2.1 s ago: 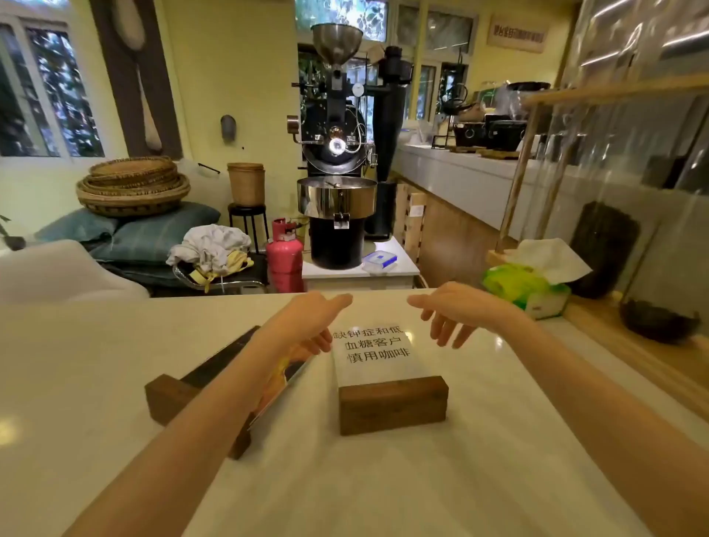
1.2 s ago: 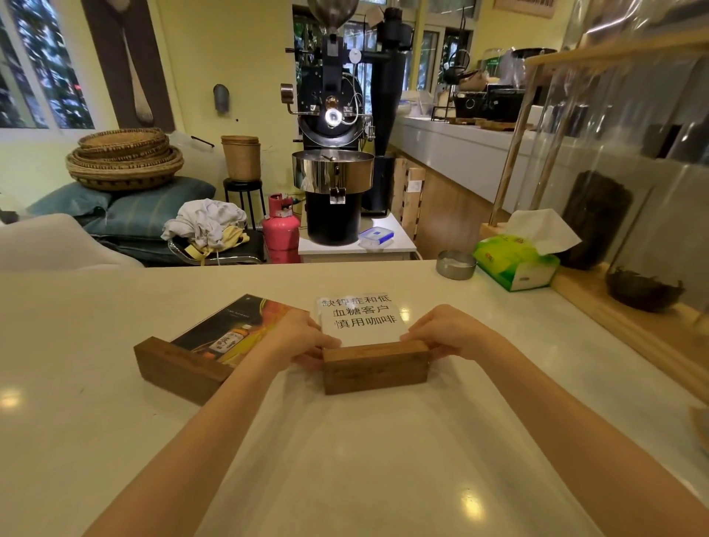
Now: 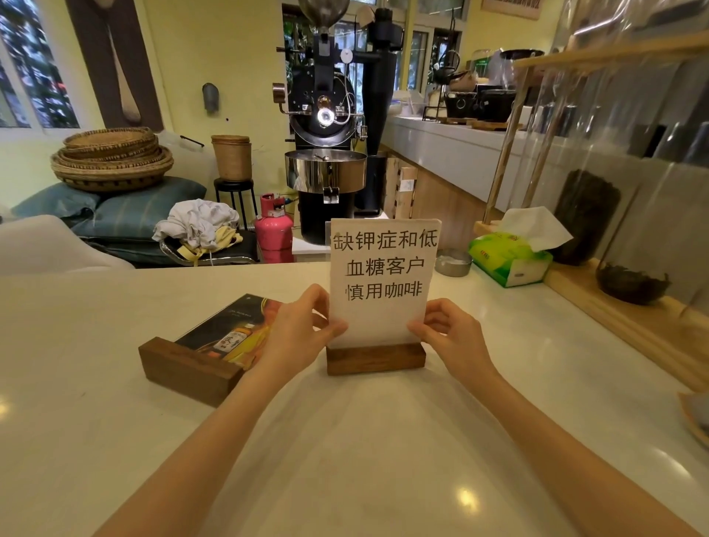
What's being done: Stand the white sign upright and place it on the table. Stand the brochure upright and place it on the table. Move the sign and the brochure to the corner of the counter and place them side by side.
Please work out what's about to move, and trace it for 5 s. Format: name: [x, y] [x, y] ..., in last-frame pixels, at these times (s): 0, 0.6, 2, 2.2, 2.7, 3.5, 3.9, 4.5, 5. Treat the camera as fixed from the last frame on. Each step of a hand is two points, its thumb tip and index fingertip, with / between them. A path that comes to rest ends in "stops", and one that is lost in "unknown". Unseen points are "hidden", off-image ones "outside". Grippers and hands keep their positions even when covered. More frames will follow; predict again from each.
white sign with wooden base: [380, 296] [382, 300] [386, 298] [386, 298] [386, 298] [386, 298] [386, 298] [395, 302] [480, 303]
whisky brochure with wooden base: [224, 342] [224, 342] [232, 332] [232, 309] [240, 301] [237, 307] [235, 309] [252, 302] [349, 285]
left hand: [346, 321]/[333, 310] [349, 328]/[337, 317] [192, 337]/[196, 329] [190, 325]/[192, 305] [211, 318]/[207, 295] [234, 335]/[197, 284] [254, 341]/[194, 280] [270, 332]/[210, 274] [363, 312]/[313, 256]
right hand: [410, 322]/[417, 311] [415, 323]/[438, 305] [245, 349]/[255, 345] [244, 333]/[258, 324] [260, 334]/[268, 318] [281, 343]/[287, 327] [410, 325]/[440, 307] [410, 319]/[411, 292] [498, 324]/[498, 298]

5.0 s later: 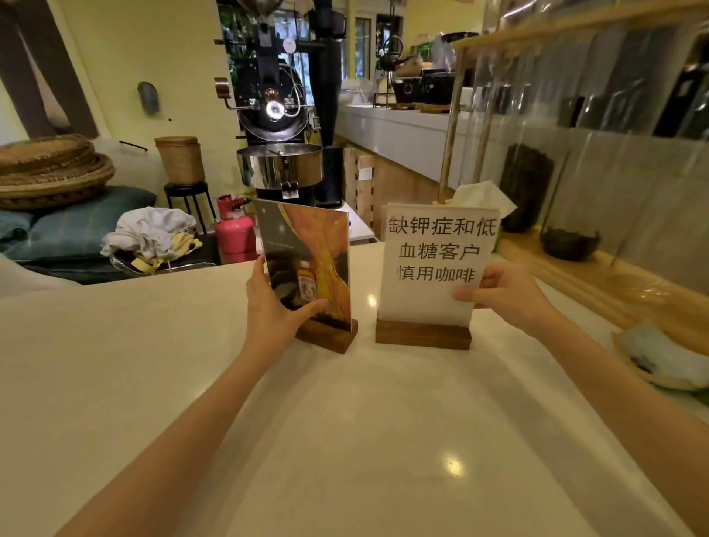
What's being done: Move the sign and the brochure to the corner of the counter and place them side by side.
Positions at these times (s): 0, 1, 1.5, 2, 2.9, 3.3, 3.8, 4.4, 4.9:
white sign with wooden base: [434, 276] [575, 261] [606, 262] [605, 263] [605, 272] stops
whisky brochure with wooden base: [309, 273] [477, 236] [508, 229] [527, 226] [540, 219] [535, 221] [539, 221] stops
left hand: [326, 299]/[270, 250] [482, 261]/[443, 214] [508, 260]/[478, 206] [528, 260]/[497, 201] [512, 276]/[515, 266] [520, 276]/[516, 262] [521, 275]/[519, 264] [542, 288]/[546, 278] [547, 288]/[552, 281]
right hand: [452, 293]/[449, 269] [593, 279]/[597, 266] [622, 282]/[629, 271] [624, 281]/[635, 272] [557, 168]/[561, 170] [555, 185]/[555, 180] [556, 188]/[558, 180] [600, 183]/[611, 192] [606, 197]/[611, 194]

